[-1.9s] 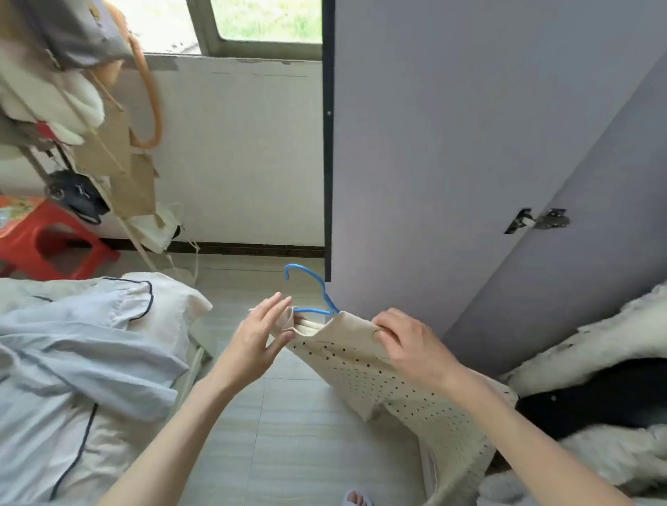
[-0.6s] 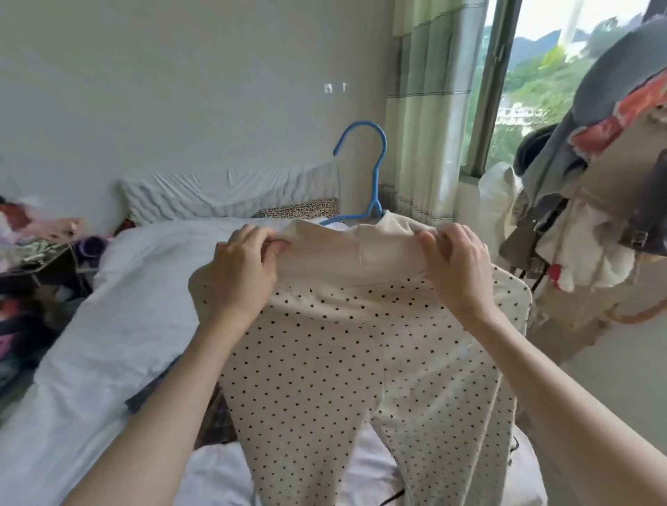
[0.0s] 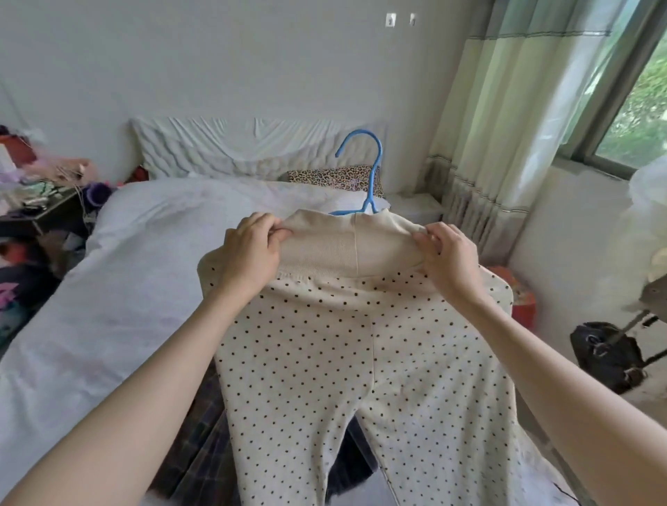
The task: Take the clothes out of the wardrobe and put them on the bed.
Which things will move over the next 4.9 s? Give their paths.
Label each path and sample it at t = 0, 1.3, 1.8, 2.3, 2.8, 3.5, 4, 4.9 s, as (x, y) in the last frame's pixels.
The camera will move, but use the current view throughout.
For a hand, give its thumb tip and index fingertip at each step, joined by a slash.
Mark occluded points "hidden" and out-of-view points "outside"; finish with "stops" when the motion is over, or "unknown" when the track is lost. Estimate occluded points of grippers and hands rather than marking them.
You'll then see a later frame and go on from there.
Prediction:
cream polka-dot pants on blue hanger: (365, 355) (359, 415) (365, 399) stops
left hand: (285, 226)/(282, 229) (311, 308)/(309, 305) (330, 377)/(331, 362) (370, 487)/(375, 456) outside unknown
right hand: (419, 230)/(421, 241) (367, 305)/(372, 308) (386, 365)/(394, 351) (446, 503)/(466, 490) outside unknown

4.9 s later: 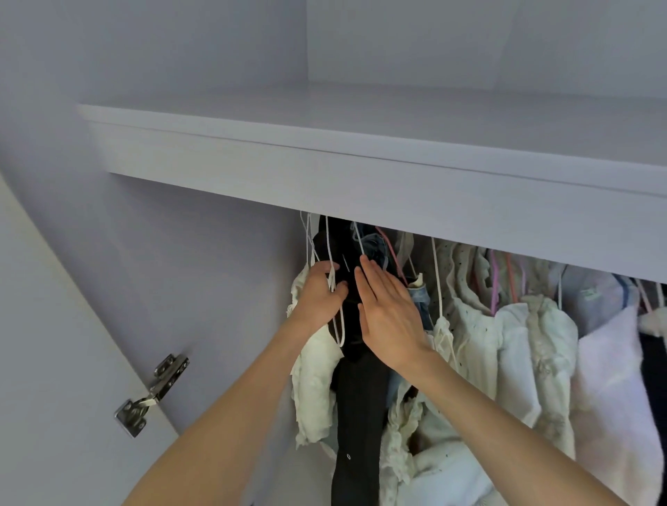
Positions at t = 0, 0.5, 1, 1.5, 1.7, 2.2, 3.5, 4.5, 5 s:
white strappy dress on wire hanger: (315, 370) (301, 376) (301, 457) (308, 500) outside outside hidden hidden hidden
left hand: (341, 282)/(337, 266) (310, 283)/(314, 262) (301, 387)/(297, 360) outside/(150, 474) outside unknown
right hand: (369, 316)/(363, 274) (357, 291)/(355, 273) (276, 309)/(264, 308) (288, 412)/(292, 433) outside unknown

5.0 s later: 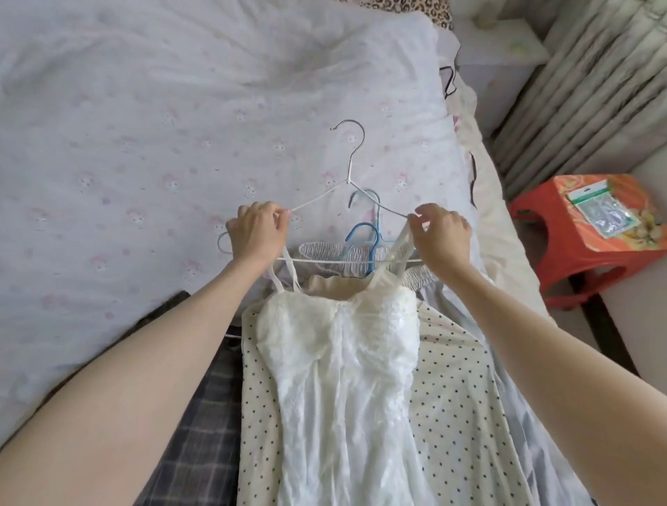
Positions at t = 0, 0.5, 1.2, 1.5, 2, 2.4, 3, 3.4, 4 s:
white strappy dress on wire hanger: (344, 396) (350, 417) stops
left hand: (284, 208)/(278, 209) (304, 359)/(296, 330) outside unknown
right hand: (415, 210)/(419, 210) (391, 342)/(403, 316) unknown

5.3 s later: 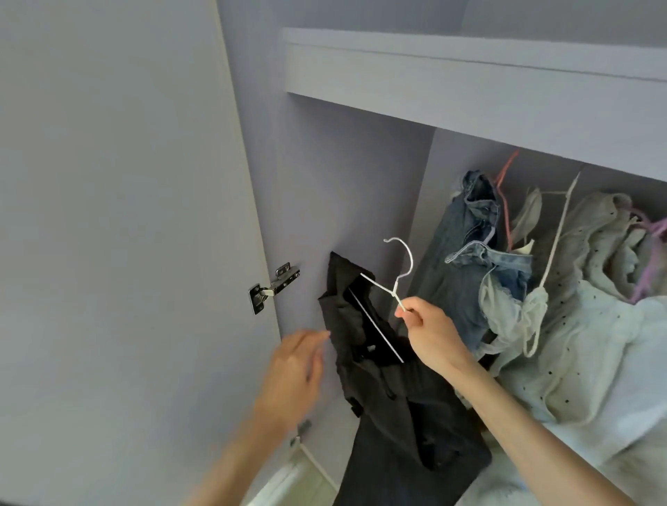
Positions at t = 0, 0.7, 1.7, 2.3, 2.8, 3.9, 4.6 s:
black trousers on wire hanger: (401, 417) (349, 465) hidden hidden hidden hidden hidden
left hand: (320, 348)/(330, 338) (173, 438)/(172, 432) unknown
right hand: (409, 311)/(395, 318) (315, 373)/(304, 373) unknown

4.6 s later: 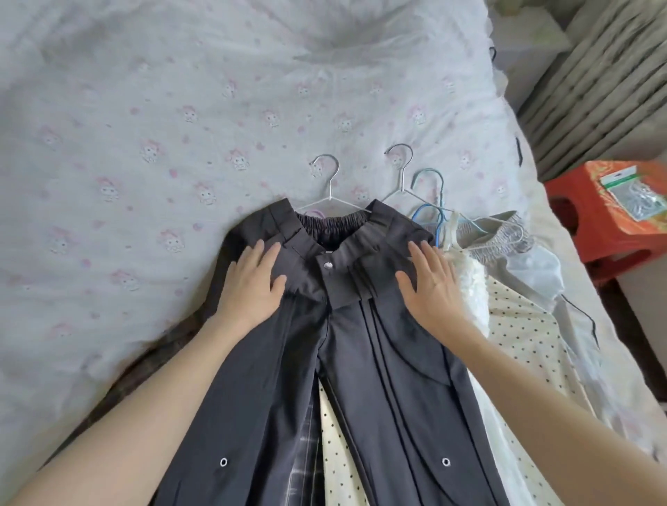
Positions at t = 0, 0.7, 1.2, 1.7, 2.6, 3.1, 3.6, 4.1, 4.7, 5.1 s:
left hand: (280, 272)/(272, 238) outside unknown
right hand: (401, 271)/(414, 241) outside unknown

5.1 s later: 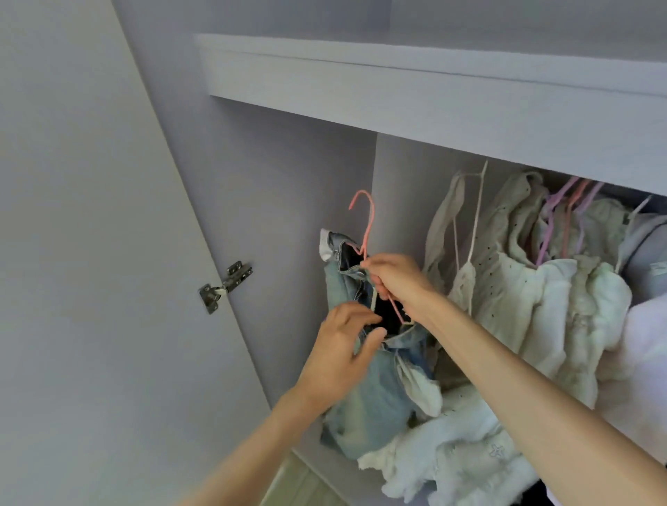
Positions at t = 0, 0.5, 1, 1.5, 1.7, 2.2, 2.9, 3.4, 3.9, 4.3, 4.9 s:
blue jeans on pink hanger: (375, 391) (323, 434) outside hidden hidden hidden hidden hidden hidden hidden hidden
left hand: (383, 326)/(379, 316) (237, 397)/(230, 389) unknown
right hand: (364, 264)/(357, 269) (270, 358)/(279, 365) outside unknown

